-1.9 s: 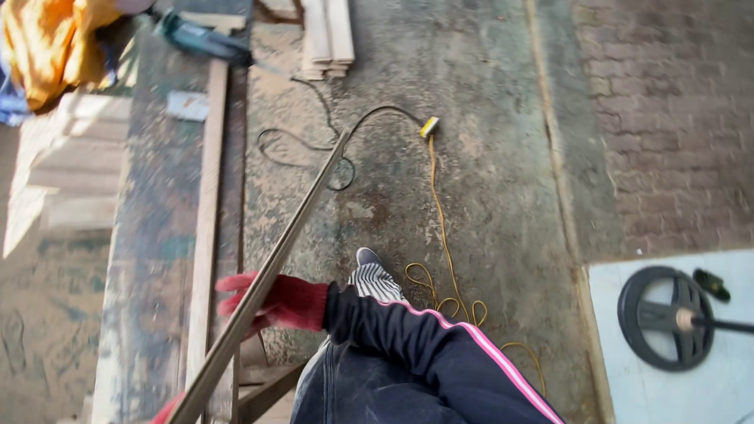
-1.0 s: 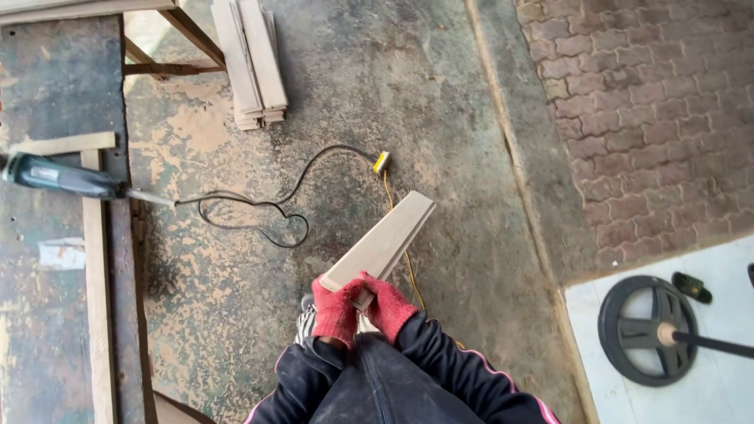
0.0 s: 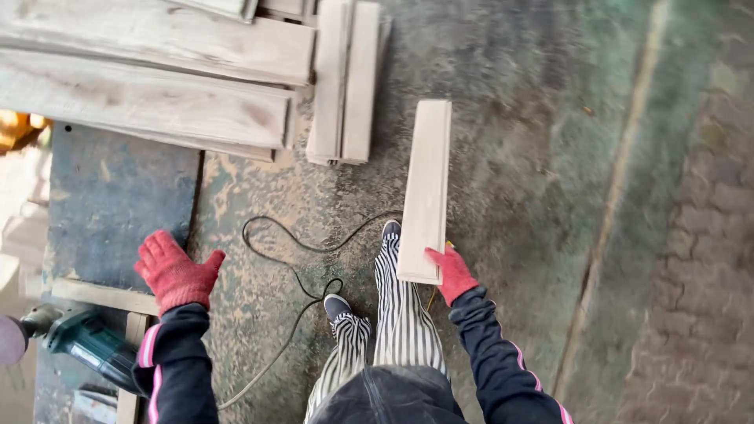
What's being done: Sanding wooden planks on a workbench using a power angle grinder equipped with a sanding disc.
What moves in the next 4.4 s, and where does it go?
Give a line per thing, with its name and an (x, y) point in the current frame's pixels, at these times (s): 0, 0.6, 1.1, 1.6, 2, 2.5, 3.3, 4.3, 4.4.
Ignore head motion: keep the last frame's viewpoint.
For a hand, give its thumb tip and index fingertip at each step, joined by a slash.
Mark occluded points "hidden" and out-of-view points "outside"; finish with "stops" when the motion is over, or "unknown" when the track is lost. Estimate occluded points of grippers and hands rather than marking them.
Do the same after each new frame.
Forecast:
short pale wooden plank: (425, 188) (378, 94) hidden hidden hidden (401, 27) stops
wide grooved wooden plank: (153, 33) (153, 33) (153, 33) (153, 33) (153, 33) (153, 33) (256, 29) (168, 115) (188, 263)
left hand: (220, 255)/(161, 236) (228, 239)/(191, 223) (243, 237)/(206, 226) (253, 249)/(215, 207) (257, 254)/(221, 212) (279, 210)/(241, 201) (323, 258)/(317, 248) (368, 304)/(333, 277) (346, 421)/(313, 386)
right hand: (428, 254)/(424, 243) (387, 175)/(385, 166) (402, 160)/(393, 159) (370, 196)/(377, 159) (345, 188)/(345, 128) (338, 150)/(358, 101) (377, 118)/(375, 91) (448, 239)/(413, 200) (422, 323)/(366, 286)

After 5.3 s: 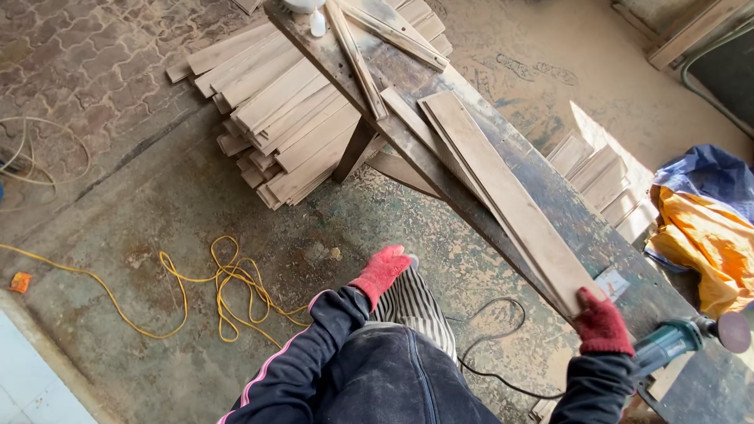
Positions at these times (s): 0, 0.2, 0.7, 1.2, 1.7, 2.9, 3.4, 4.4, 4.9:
wide grooved wooden plank: (510, 203) (519, 193) (472, 160) (475, 150) (497, 152) (494, 161) stops
teal angle grinder with sanding disc: (669, 344) (669, 344) (669, 344) (669, 344) (669, 344) (675, 358) (634, 262) (606, 263) (559, 238)
left hand: (408, 258)/(403, 251) (435, 220)/(429, 204) (470, 159)/(464, 134) (473, 170)/(471, 145) (489, 163)/(484, 147) (565, 268)/(566, 226) (579, 310)/(578, 288) (570, 291)/(597, 257) (550, 270)/(560, 264)
right hand: (583, 291)/(585, 280) (608, 267)/(615, 261) (561, 234)/(571, 235) (531, 244)/(554, 254) (529, 239)/(558, 246) (656, 356)/(655, 350) (611, 258)/(624, 250) (580, 263)/(618, 267) (513, 276)/(525, 266)

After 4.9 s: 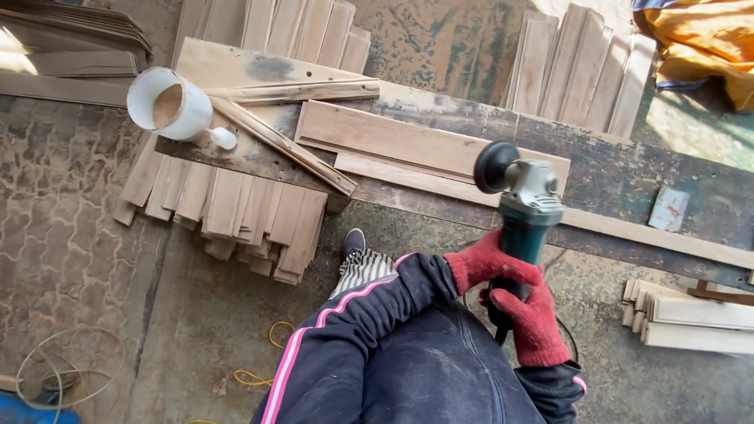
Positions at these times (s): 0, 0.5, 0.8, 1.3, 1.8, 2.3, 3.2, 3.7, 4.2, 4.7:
teal angle grinder with sanding disc: (524, 230) (446, 185) (441, 187) (431, 184) (414, 177) (385, 166) (373, 160) (431, 175) (414, 170) (355, 156)
left hand: (529, 276)/(537, 253) (470, 218)/(457, 204) (463, 218)/(453, 206) (455, 208)/(446, 202) (440, 198)/(431, 194) (409, 181)/(405, 182) (402, 164)/(394, 175) (450, 187)/(442, 190) (436, 182)/(430, 187) (378, 162)/(377, 170)
right hand: (496, 297)/(503, 269) (412, 241)/(441, 234) (410, 236)/(438, 232) (400, 232)/(431, 228) (387, 229)/(417, 221) (364, 221)/(392, 209) (351, 214)/(387, 186) (400, 228)/(430, 216) (387, 224)/(415, 215) (338, 217)/(367, 201)

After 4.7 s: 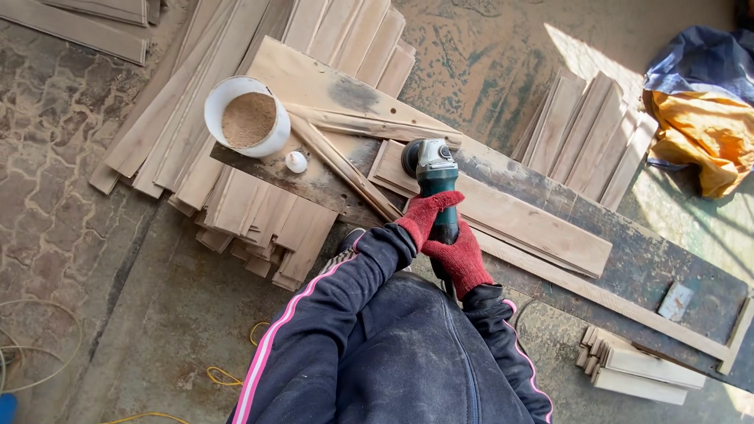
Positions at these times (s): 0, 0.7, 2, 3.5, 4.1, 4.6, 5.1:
teal angle grinder with sanding disc: (438, 186) (423, 186) (449, 192) (492, 215) (419, 195) (478, 221) (443, 205)
left hand: (457, 195)/(444, 198) (449, 193)/(433, 199) (468, 204)/(454, 204) (512, 233)/(496, 230) (444, 209)/(428, 210) (495, 240)/(480, 232) (465, 220)/(449, 219)
right hand: (412, 248)/(438, 233) (399, 249)/(427, 226) (421, 250)/(447, 239) (457, 268)/(482, 261) (387, 255)/(420, 233) (435, 273)/(462, 268) (410, 265)/(437, 250)

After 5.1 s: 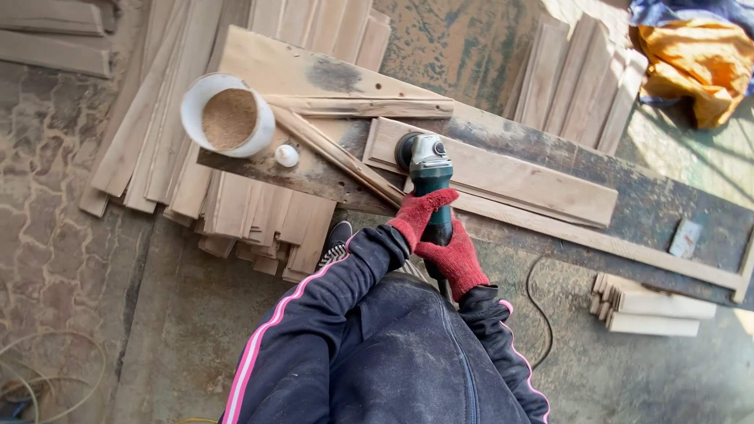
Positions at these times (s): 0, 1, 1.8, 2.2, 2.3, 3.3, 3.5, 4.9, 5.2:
teal angle grinder with sanding disc: (432, 183) (491, 186) (416, 164) (420, 165) (424, 167) (507, 189) (504, 191) (484, 181) (521, 200)
left hand: (457, 195)/(440, 196) (509, 199)/(491, 199) (439, 171)/(424, 177) (448, 169)/(435, 169) (450, 170)/(437, 170) (527, 199)/(511, 195) (524, 201)/(508, 196) (505, 191)/(490, 188) (544, 211)/(525, 206)
right hand: (407, 248)/(432, 230) (456, 243)/(481, 235) (397, 233)/(424, 215) (404, 235)/(429, 217) (408, 237)/(432, 218) (469, 246)/(493, 240) (468, 248)/(492, 243) (453, 242)/(476, 235) (485, 252)/(505, 250)

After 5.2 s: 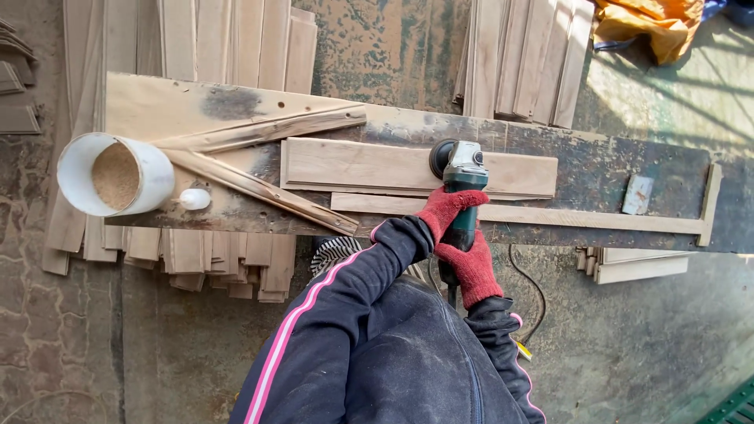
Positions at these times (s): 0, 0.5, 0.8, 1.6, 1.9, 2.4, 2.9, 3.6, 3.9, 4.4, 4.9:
teal angle grinder with sanding disc: (463, 187) (396, 187) (394, 188) (369, 173) (369, 173) (417, 175) (340, 171) (391, 174) (454, 191) (406, 189) (335, 185)
left hand: (484, 198)/(469, 193) (424, 188)/(411, 189) (419, 190)/(407, 189) (393, 171)/(383, 174) (398, 171)/(386, 174) (435, 179)/(423, 178) (363, 165)/(354, 171) (416, 176)/(403, 176) (473, 201)/(458, 196) (428, 194)/(415, 193) (367, 177)/(357, 189)
right hand: (433, 246)/(456, 240) (383, 256)/(410, 231) (380, 256)/(408, 232) (357, 248)/(384, 225) (358, 248)/(387, 226) (394, 243)/(421, 229) (333, 247)/(360, 219) (376, 249)/(403, 228) (421, 253)/(447, 243) (388, 262)/(415, 241) (338, 261)/(365, 229)

